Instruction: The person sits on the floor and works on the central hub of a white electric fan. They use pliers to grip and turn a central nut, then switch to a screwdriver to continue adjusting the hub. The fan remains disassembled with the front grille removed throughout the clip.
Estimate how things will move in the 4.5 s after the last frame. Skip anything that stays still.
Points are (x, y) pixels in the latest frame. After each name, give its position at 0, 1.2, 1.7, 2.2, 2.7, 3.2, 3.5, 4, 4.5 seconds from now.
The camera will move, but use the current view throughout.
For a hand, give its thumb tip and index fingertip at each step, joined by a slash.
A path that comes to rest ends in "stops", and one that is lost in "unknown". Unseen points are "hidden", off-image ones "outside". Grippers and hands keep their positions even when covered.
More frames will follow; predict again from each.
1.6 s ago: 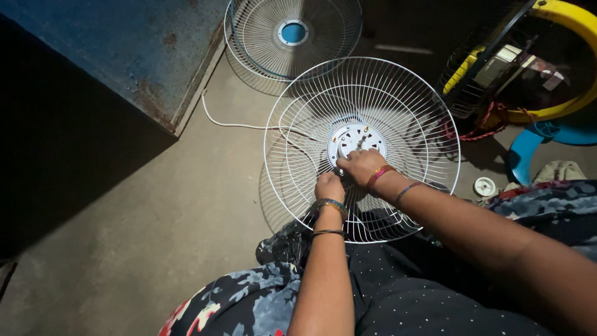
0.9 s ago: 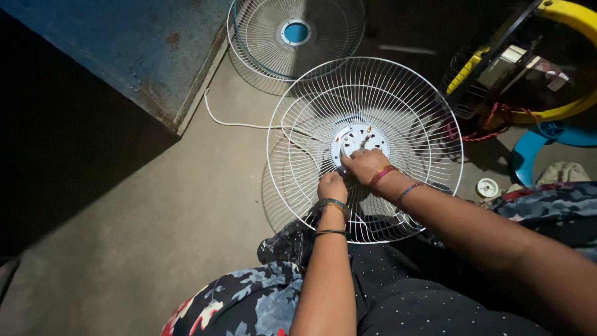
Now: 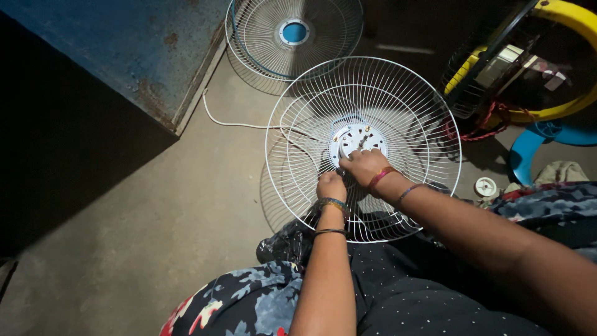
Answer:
white fan with wire rear grille: (359, 147) (362, 145) (353, 147) (353, 147) (351, 146) (351, 149) (347, 146) (348, 149) (348, 152)
left hand: (335, 174)/(335, 172) (351, 171)/(343, 164) (342, 167)/(341, 164) (346, 168)/(339, 167) (343, 167)/(335, 166) (339, 169)/(334, 166) (338, 165)/(334, 166) (337, 168)/(333, 166) (335, 171)/(333, 169)
right hand: (353, 170)/(347, 167) (369, 187)/(382, 177) (367, 204)/(380, 173) (363, 205)/(379, 166) (362, 205)/(377, 167) (362, 208)/(377, 168) (408, 150)/(434, 132) (422, 207)/(425, 211) (394, 203)/(398, 207)

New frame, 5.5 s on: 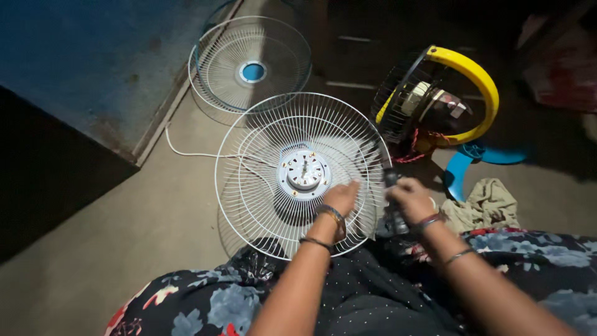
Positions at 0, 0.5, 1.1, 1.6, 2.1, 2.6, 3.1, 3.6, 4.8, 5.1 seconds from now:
black-handled pliers: (392, 194) (332, 196) (341, 199) (341, 200) (343, 200) (341, 200) (340, 200) (334, 201) (355, 189) (357, 189)
left hand: (357, 182)/(355, 195) (339, 197)/(340, 208) (345, 206)/(345, 216) (346, 205)/(347, 211) (346, 204)/(348, 209) (343, 205)/(348, 212) (345, 207)/(345, 222) (344, 210)/(319, 212) (374, 206)/(373, 207) (381, 208)/(379, 211)
right hand: (390, 192)/(391, 192) (345, 218)/(344, 202) (356, 218)/(357, 209) (359, 215)/(357, 203) (355, 218)/(359, 203) (350, 236)/(360, 214) (342, 244)/(353, 214) (328, 246)/(339, 208) (384, 220)/(366, 176) (386, 216)/(375, 196)

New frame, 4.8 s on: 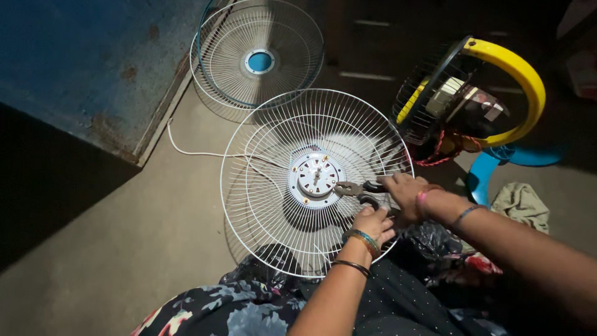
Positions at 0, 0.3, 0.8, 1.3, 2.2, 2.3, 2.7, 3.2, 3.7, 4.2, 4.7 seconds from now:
black-handled pliers: (366, 192) (368, 192) (369, 185) (371, 185) (375, 182) (373, 180) (372, 176) (376, 179) (373, 195) (358, 211) (375, 211)
left hand: (386, 209)/(384, 210) (394, 212)/(391, 215) (334, 208)/(312, 188) (335, 219)/(320, 188) (327, 227)/(319, 190) (327, 226)/(319, 190) (330, 228)/(322, 190) (328, 226)/(322, 189) (334, 229)/(322, 188) (337, 225)/(324, 188) (340, 223)/(327, 187)
right hand: (400, 228)/(379, 180) (401, 223)/(388, 201) (411, 206)/(382, 188) (405, 205)/(384, 184) (406, 191)/(388, 180) (405, 186)/(387, 180) (409, 177)/(387, 174) (399, 190)/(382, 165) (396, 216)/(391, 191) (350, 240)/(378, 217) (382, 245)/(399, 213)

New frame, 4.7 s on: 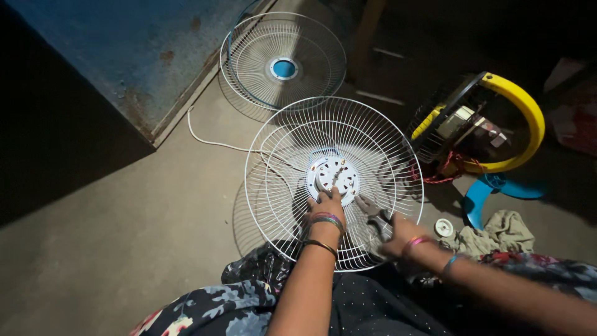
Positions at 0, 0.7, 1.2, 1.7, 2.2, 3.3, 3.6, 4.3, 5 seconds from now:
black-handled pliers: (376, 217) (382, 189) (381, 185) (382, 203) (362, 213) (385, 184) (384, 186) (380, 213) (384, 216)
right hand: (379, 249)/(398, 221) (416, 197)/(391, 175) (414, 189)/(389, 175) (394, 234)/(399, 206) (341, 233)/(376, 225) (416, 188)/(389, 170) (416, 185)/(396, 175) (385, 242)/(395, 221) (381, 247)/(400, 224)

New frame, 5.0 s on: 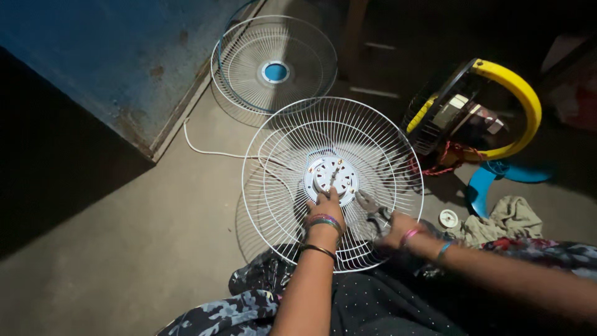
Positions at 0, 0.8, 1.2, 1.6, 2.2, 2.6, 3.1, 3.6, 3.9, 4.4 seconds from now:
white fan with wire rear grille: (331, 180) (337, 178) (338, 175) (338, 177) (336, 180) (335, 180) (338, 182) (343, 182) (352, 185) (349, 186)
black-handled pliers: (377, 213) (381, 188) (377, 182) (378, 190) (377, 207) (357, 215) (397, 197) (385, 213) (355, 250) (371, 206)
left hand: (340, 222)/(331, 188) (337, 225)/(330, 191) (338, 225)/(330, 191) (338, 226)/(330, 191) (339, 225)/(332, 189) (345, 224)/(332, 187) (331, 209)/(322, 194) (335, 266)/(335, 256) (303, 232)/(296, 223) (383, 215)/(383, 224)
right hand: (375, 244)/(394, 219) (407, 203)/(394, 178) (404, 183)/(386, 166) (401, 204)/(390, 175) (379, 232)/(396, 219) (343, 231)/(369, 232) (400, 219)/(410, 207) (386, 234)/(399, 234) (360, 266)/(355, 262) (376, 227)/(377, 221)

